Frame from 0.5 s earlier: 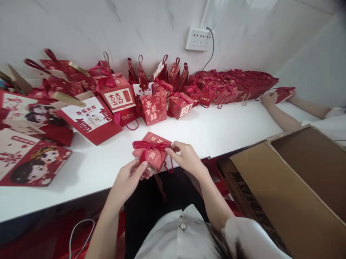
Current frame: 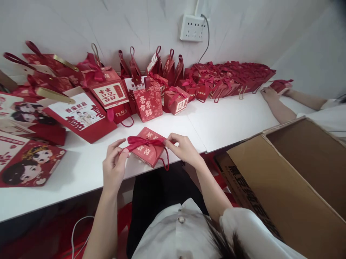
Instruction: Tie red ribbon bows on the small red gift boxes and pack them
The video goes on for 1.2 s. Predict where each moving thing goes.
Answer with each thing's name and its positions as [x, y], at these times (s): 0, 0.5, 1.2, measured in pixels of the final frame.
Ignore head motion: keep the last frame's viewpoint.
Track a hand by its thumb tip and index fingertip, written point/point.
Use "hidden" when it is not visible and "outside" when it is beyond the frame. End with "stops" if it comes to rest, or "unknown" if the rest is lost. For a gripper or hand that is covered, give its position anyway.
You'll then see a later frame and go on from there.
small red gift box with ribbon: [148, 147] [155, 154] [140, 165]
left hand: [128, 150]/[129, 157] [86, 158]/[84, 171] [120, 94]/[135, 88]
right hand: [164, 141]/[168, 148] [200, 124]/[203, 132] [161, 46]/[148, 79]

